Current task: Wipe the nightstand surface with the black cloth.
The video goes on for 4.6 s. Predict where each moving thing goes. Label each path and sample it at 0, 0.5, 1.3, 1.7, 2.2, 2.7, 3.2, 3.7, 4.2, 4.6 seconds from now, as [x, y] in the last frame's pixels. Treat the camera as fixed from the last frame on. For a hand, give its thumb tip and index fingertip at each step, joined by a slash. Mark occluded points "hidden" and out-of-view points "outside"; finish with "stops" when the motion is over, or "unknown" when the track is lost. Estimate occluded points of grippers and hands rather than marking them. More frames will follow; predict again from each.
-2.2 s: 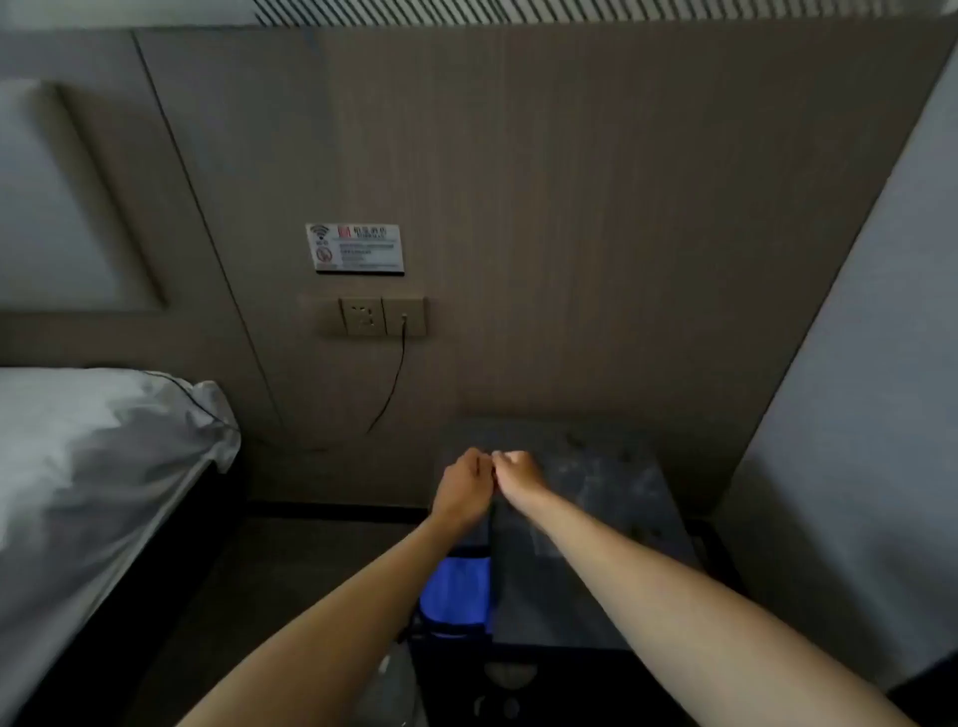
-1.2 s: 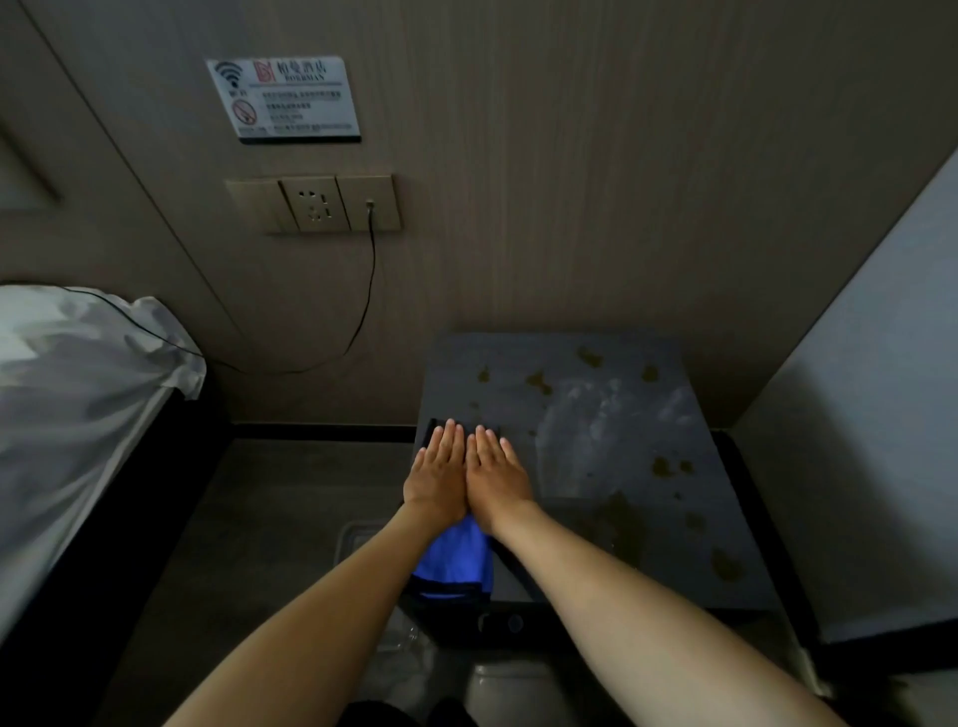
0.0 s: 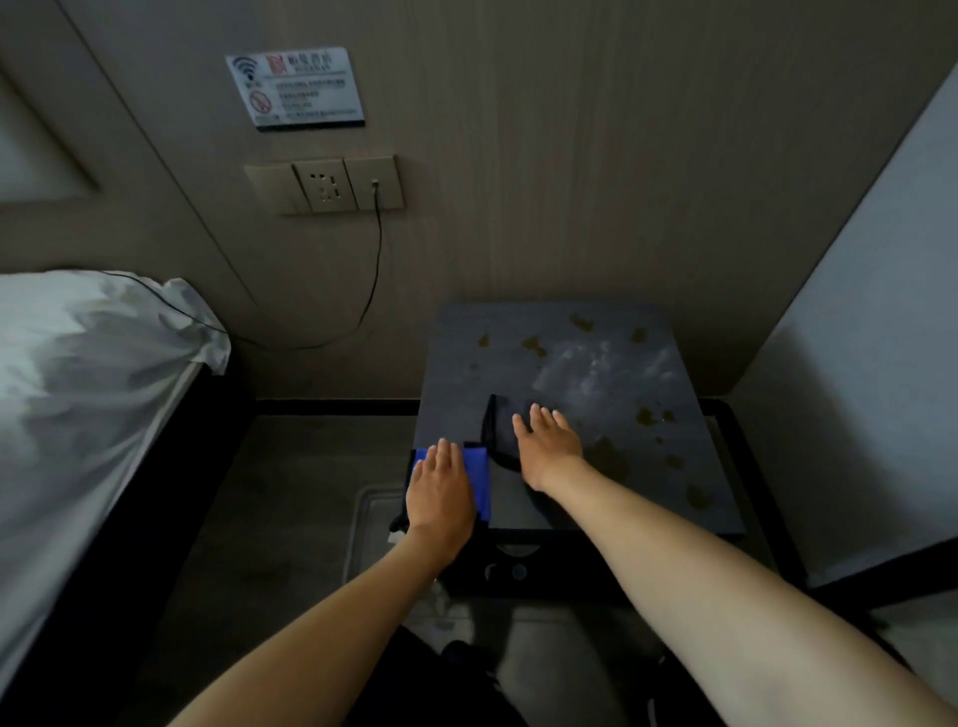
two-sided dark grey and blue cloth: [518, 430] [522, 444] [446, 486] [462, 476] [558, 468] [684, 481] [688, 469] [540, 437] [565, 408] [655, 407]
blue cloth with black trim: [452, 483] [455, 444] [462, 404] stops
left hand: [463, 478]/[449, 433] [462, 436]/[448, 406] [471, 414]/[461, 387] [450, 464]/[454, 458] [557, 492]/[548, 439] [675, 512]/[674, 450] [683, 511]/[680, 443] [537, 468]/[529, 415] [561, 444]/[555, 391] [651, 444]/[647, 388]
right hand: [534, 457]/[520, 405] [524, 479]/[505, 427] [414, 517]/[423, 473] [441, 510]/[451, 455] [560, 492]/[562, 449] [687, 510]/[689, 458] [692, 496]/[690, 445] [549, 451]/[544, 418] [573, 431]/[570, 391] [663, 439]/[661, 392]

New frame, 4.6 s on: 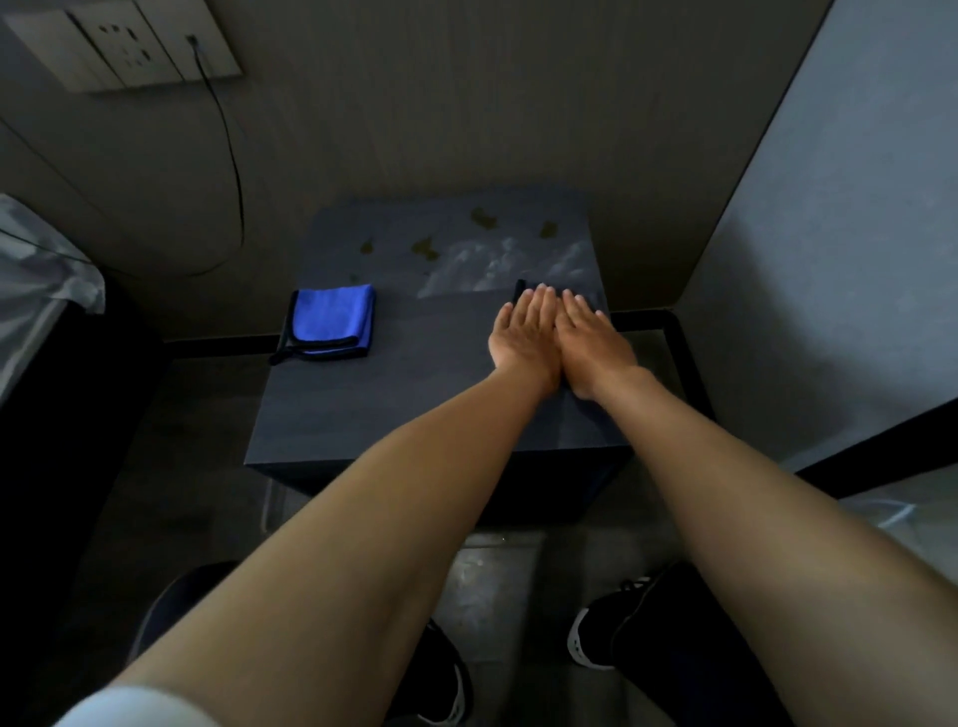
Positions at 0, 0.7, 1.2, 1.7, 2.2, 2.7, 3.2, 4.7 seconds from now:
two-sided dark grey and blue cloth: [554, 309] [535, 280] [429, 268] [376, 264] [300, 286] [382, 250] [477, 241] [436, 213]
blue cloth with black trim: [331, 321] [331, 321] [331, 321] [322, 334] [297, 344] [307, 337] stops
left hand: [549, 353]/[544, 287] [530, 322]/[525, 261] [405, 301]/[388, 266] [348, 345]/[323, 321] [344, 357]/[326, 323] [365, 266]/[362, 272] [468, 257]/[462, 226] [429, 238]/[420, 197]
right hand: [562, 346]/[562, 292] [539, 314]/[540, 263] [438, 294]/[437, 250] [391, 283]/[385, 242] [282, 291]/[307, 264] [383, 263]/[397, 233] [472, 249]/[484, 223] [434, 220]/[443, 193]

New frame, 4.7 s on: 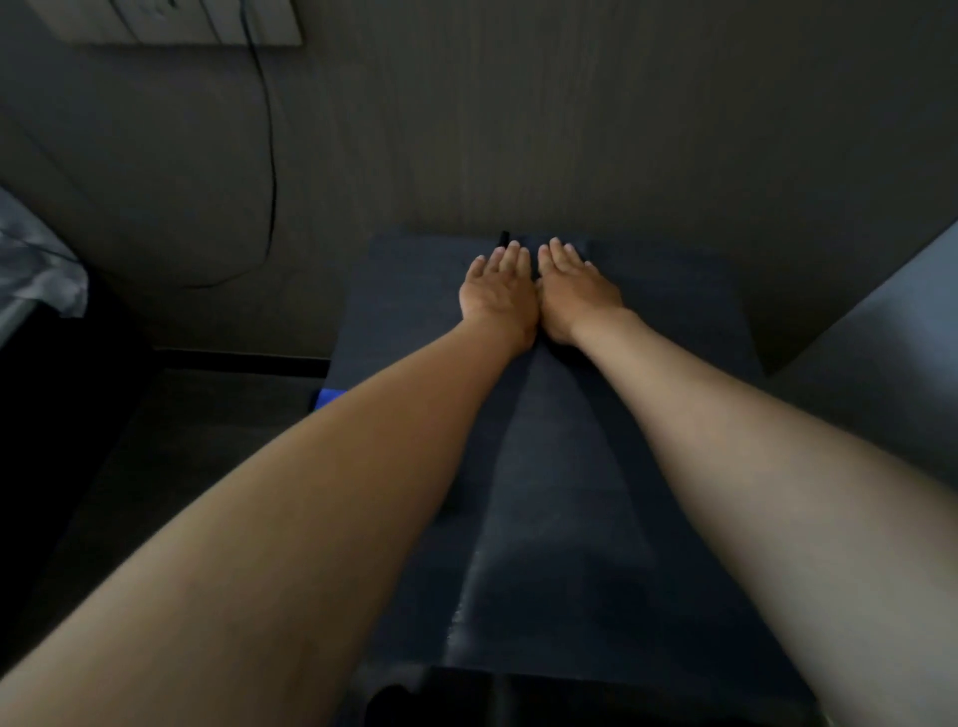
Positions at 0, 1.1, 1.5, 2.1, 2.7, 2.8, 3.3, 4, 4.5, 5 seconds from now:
two-sided dark grey and blue cloth: [539, 265] [582, 258] [702, 262] [743, 391] [803, 633] [761, 640] [621, 585] [612, 302] [556, 256] [546, 330]
left hand: [526, 297]/[520, 241] [573, 274]/[564, 234] [700, 278]/[682, 239] [737, 416]/[719, 358] [785, 698]/[771, 595] [746, 702]/[732, 601] [602, 629]/[588, 542] [601, 325]/[590, 278] [549, 265]/[540, 229] [532, 360]/[519, 312]
right hand: [538, 275]/[549, 238] [579, 269]/[592, 236] [704, 275]/[716, 244] [754, 414]/[762, 366] [798, 675]/[817, 590] [757, 683]/[773, 594] [610, 626]/[635, 543] [611, 316]/[623, 277] [555, 259]/[574, 224] [540, 357]/[560, 307]

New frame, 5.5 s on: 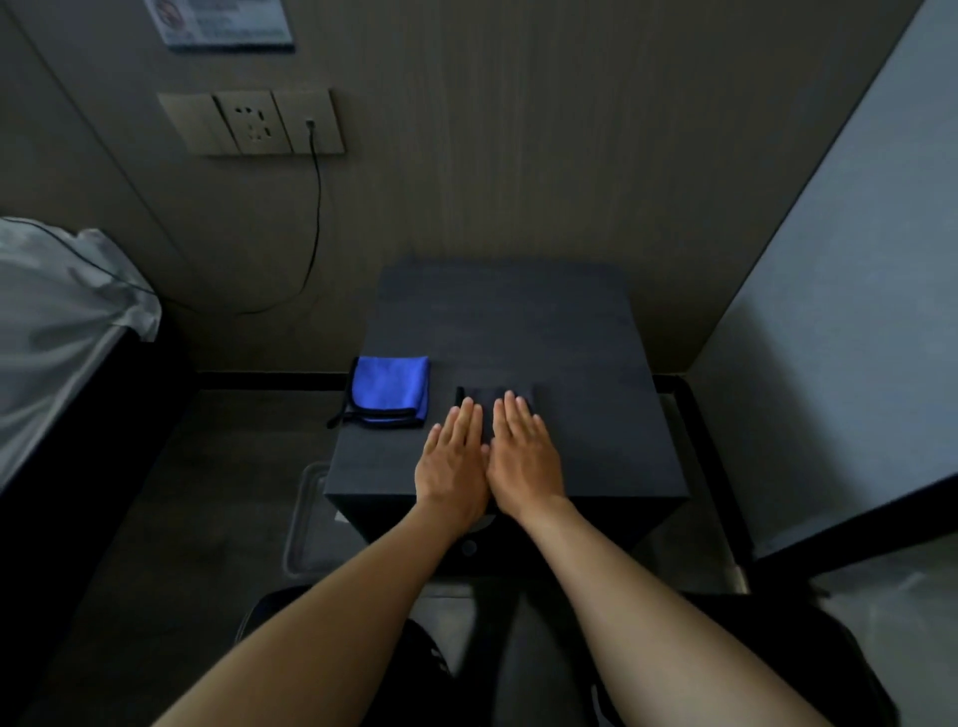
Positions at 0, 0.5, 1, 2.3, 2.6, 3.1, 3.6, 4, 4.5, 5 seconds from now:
two-sided dark grey and blue cloth: [491, 412] [464, 450] [435, 440] [402, 277] [385, 299] [373, 376] [373, 440] [368, 450] [386, 446] [389, 405]
blue cloth with black trim: [389, 390] [389, 390] [391, 378] [402, 371] [398, 403] [442, 439] [476, 433] [485, 435] stops
left hand: [483, 440]/[471, 400] [437, 454]/[441, 437] [389, 390]/[390, 382] [406, 376]/[404, 373] [401, 415]/[399, 412] [456, 495]/[461, 462] [417, 508]/[395, 472] [407, 560]/[432, 527] [385, 465]/[381, 423] [395, 436]/[386, 384]
right hand: [488, 438]/[505, 396] [457, 477]/[472, 428] [431, 457]/[446, 410] [402, 285]/[409, 260] [387, 305]/[391, 279] [378, 387]/[381, 351] [375, 458]/[377, 408] [379, 461]/[379, 417] [383, 460]/[391, 418] [390, 418]/[395, 382]

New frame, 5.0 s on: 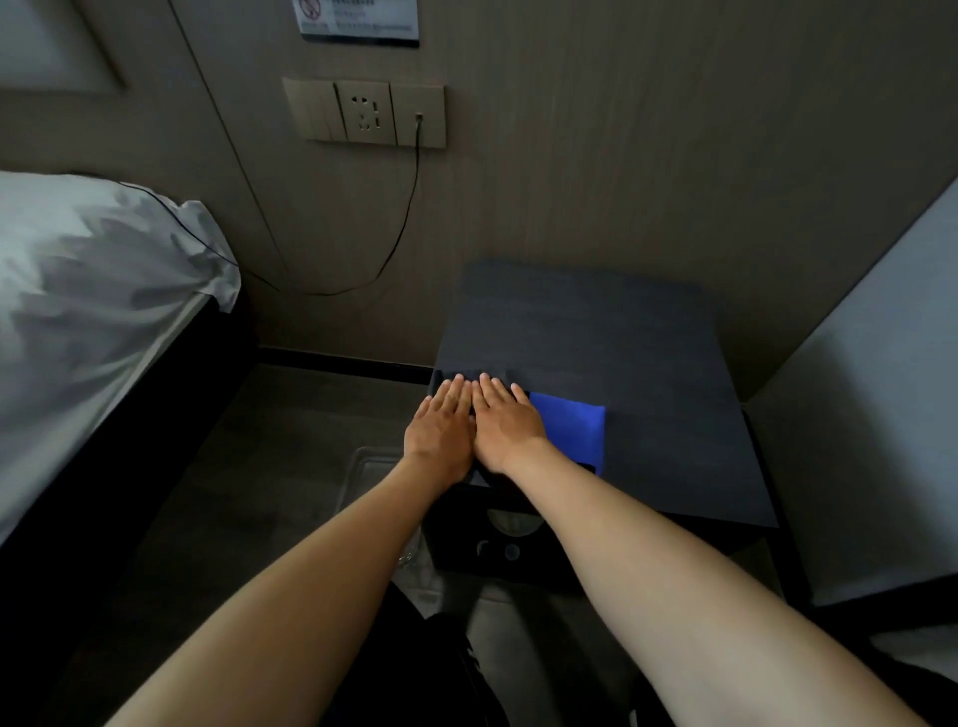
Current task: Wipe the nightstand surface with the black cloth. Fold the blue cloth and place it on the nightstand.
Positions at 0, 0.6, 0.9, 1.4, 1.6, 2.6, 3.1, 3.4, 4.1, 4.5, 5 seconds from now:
two-sided dark grey and blue cloth: [470, 399] [490, 351] [526, 334] [620, 346] [641, 371] [661, 521] [671, 480] [702, 475] [705, 441] [727, 437] [692, 422]
left hand: [472, 430]/[468, 377] [491, 380]/[486, 335] [529, 362]/[522, 318] [614, 372]/[615, 329] [633, 401]/[638, 353] [627, 514]/[641, 501] [666, 410]/[646, 437] [693, 446]/[677, 433] [635, 403]/[637, 428] [611, 464]/[616, 454] [602, 426]/[581, 374]
right hand: [472, 411]/[476, 376] [492, 363]/[497, 336] [529, 344]/[532, 318] [621, 372]/[628, 331] [641, 398]/[649, 355] [684, 535]/[664, 501] [733, 451]/[729, 463] [745, 403]/[744, 416] [790, 352]/[746, 359] [837, 335]/[814, 356] [811, 367]/[807, 363]

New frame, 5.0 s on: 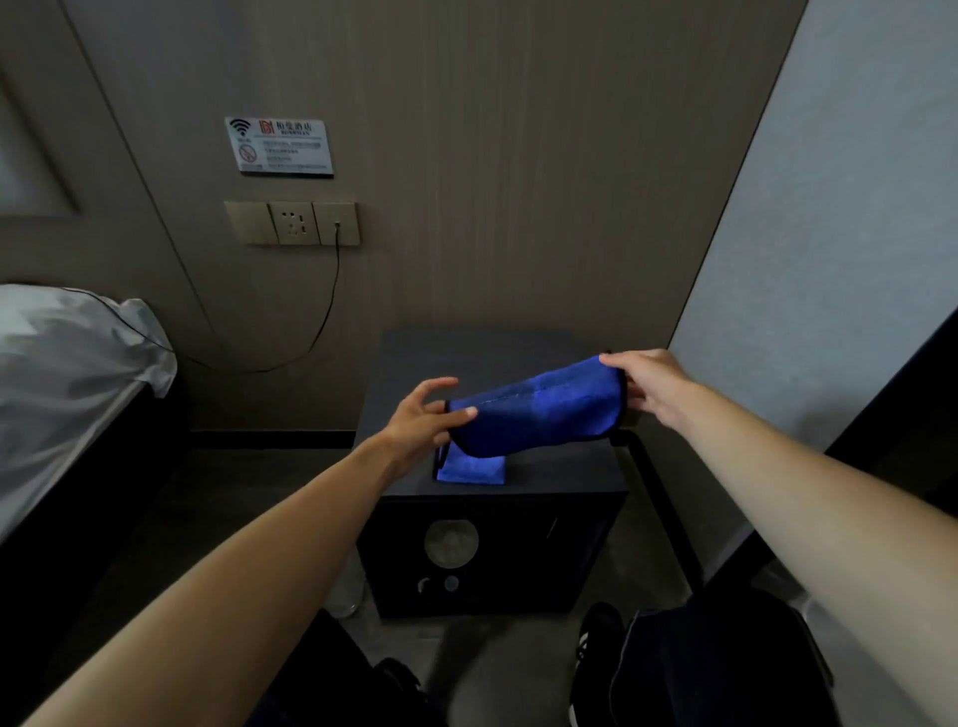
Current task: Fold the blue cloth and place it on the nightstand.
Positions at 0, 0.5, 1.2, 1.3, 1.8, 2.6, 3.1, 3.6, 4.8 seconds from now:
two-sided dark grey and blue cloth: [536, 408] [526, 416] [519, 453] [519, 448] [512, 421] [519, 417] [520, 395] [540, 373] [546, 342]
left hand: [475, 416]/[462, 387] [457, 407]/[457, 401] [514, 395]/[514, 379] [504, 389]/[495, 374] [463, 371]/[492, 405] [496, 410]/[491, 393] [506, 359]/[492, 368] [522, 366]/[512, 357] [527, 329]/[521, 322]
right hand: [597, 361]/[598, 360] [584, 409]/[584, 396] [524, 452]/[531, 449] [516, 433]/[514, 439] [536, 375]/[518, 382] [549, 407]/[542, 376] [533, 371]/[534, 371] [558, 360]/[567, 343] [560, 337]/[562, 327]

